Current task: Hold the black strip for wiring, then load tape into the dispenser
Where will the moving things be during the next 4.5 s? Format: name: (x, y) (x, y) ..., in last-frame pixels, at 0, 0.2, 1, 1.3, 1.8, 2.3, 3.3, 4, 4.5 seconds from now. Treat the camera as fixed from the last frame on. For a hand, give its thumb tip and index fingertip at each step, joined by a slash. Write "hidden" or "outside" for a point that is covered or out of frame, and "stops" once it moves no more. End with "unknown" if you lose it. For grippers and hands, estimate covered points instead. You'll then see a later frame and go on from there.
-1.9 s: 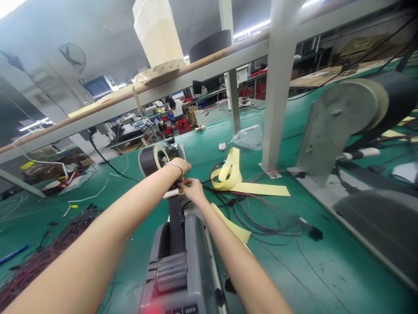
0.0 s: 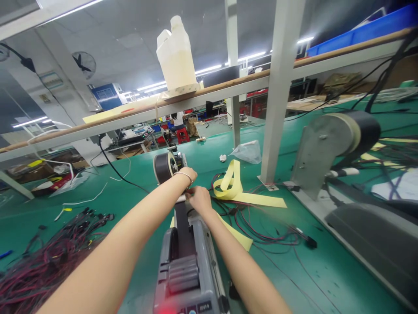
right hand: (188, 194)/(187, 194) (187, 195)/(186, 194) (199, 311)/(211, 256) outside/(203, 261) outside outside outside unknown

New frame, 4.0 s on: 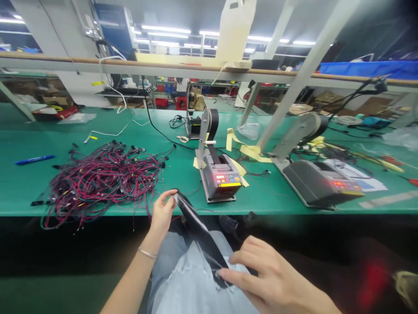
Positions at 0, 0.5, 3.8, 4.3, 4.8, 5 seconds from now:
black tape strip: (201, 235) (194, 216) hidden (284, 230) (293, 282) (292, 285)
left hand: (176, 196)/(174, 192) (191, 174)/(185, 173) unknown
right hand: (244, 275)/(219, 271) (218, 263)/(204, 257) unknown

